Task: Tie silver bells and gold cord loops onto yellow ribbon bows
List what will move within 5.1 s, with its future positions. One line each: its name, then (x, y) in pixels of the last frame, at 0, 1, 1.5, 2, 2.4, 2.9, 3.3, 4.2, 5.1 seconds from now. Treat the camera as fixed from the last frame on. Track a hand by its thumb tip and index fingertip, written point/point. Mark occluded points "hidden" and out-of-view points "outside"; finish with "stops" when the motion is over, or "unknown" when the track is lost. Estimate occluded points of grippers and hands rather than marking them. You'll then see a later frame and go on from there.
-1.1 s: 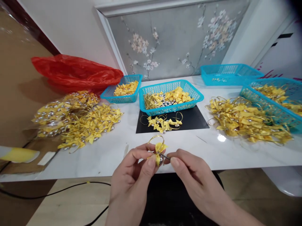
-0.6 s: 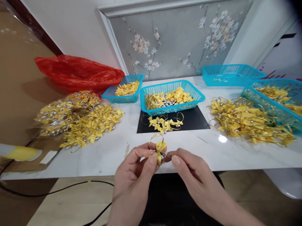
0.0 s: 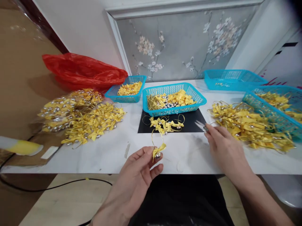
metal thread snips: (203, 127) (204, 133) (205, 139) stops
yellow bow with bell and loop: (158, 151) (162, 146) (169, 150) (168, 153) (170, 156) (166, 164) (170, 163) (169, 164) (168, 165)
left hand: (155, 148)/(153, 153) (149, 153)/(160, 155) (155, 162)/(164, 145) (158, 153)/(166, 158) (148, 148)/(162, 149) (165, 162)/(162, 149) (157, 167)/(169, 161) (162, 154)/(165, 167) (168, 164)/(169, 166)
right hand: (207, 134)/(203, 127) (186, 144)/(176, 133) (172, 148)/(172, 156) (172, 151)/(174, 158) (175, 150)/(174, 154) (179, 151)/(176, 145) (172, 157)/(171, 167) (175, 154)/(174, 162) (169, 166)/(167, 161)

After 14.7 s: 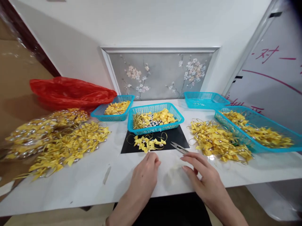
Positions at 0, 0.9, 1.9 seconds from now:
left hand: (157, 161)/(160, 168) (151, 175)/(149, 191) (155, 192)/(160, 200)
right hand: (186, 166)/(179, 161) (161, 178)/(156, 187) (158, 175)/(156, 186)

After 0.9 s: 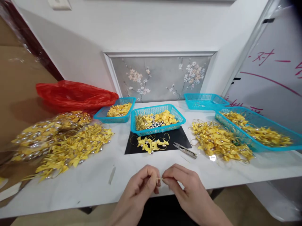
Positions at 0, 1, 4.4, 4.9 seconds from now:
needle with yellow thread: (159, 179) (160, 183) (218, 200) hidden
left hand: (157, 173)/(156, 189) (162, 189)/(166, 198) (152, 196)/(145, 200) (166, 200)/(165, 200)

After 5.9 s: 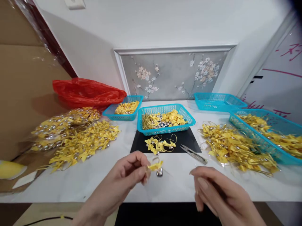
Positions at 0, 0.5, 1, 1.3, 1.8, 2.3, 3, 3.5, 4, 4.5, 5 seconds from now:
yellow bow with bell and loop: (157, 167) (158, 205) (160, 199) (160, 186) (159, 188) (160, 189) (157, 192) (163, 198) (165, 203) (168, 204) (169, 205)
needle with yellow thread: hidden hidden hidden (176, 190) (173, 181) (170, 179) (169, 177) (173, 210) (175, 176) (175, 179) (179, 186)
left hand: (150, 166)/(148, 171) (157, 198)/(158, 197) (160, 186)/(164, 202) (162, 181)/(163, 192) (160, 183)/(165, 193) (163, 183)/(164, 195) (160, 181)/(160, 196) (159, 183)/(166, 199) (153, 205)/(164, 212) (149, 214)/(165, 222) (149, 212)/(164, 218)
right hand: (199, 178)/(189, 175) (168, 199)/(174, 214) (169, 188)/(172, 207) (181, 188)/(178, 191) (170, 201)/(163, 195) (172, 188)/(168, 197) (171, 200)/(164, 198) (171, 189)/(173, 203) (182, 208)/(172, 214) (184, 210)/(177, 216) (184, 225)/(183, 218)

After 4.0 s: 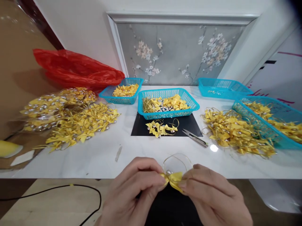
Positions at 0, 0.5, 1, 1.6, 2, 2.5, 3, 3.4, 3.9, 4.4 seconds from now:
yellow bow with bell and loop: (172, 178) (174, 179) (175, 180) (164, 164) (168, 166) (166, 161) (169, 156) hidden hidden hidden
yellow bow with bell and loop: (152, 127) (152, 127) (152, 127) (152, 127) (152, 127) (152, 127) (152, 127) (152, 127) (152, 127) (159, 127)
needle with yellow thread: (179, 155) (178, 158) (183, 164) (183, 174) (177, 185) (182, 175) (183, 176) (194, 169) (209, 160) (226, 149)
left hand: (156, 181)/(169, 187) (152, 188)/(170, 196) (151, 187)/(168, 192) (153, 166)/(156, 165) (158, 168)/(159, 155) (164, 157)/(162, 165) (168, 152)/(164, 159) (175, 146)/(173, 148) (149, 138)/(150, 136) (158, 129)/(163, 135)
right hand: (186, 183)/(177, 188) (187, 184)/(181, 190) (188, 198)/(189, 192) (188, 168)/(182, 166) (173, 162)/(176, 175) (190, 154)/(182, 153) (186, 163)/(180, 159) (226, 124)/(222, 130) unknown

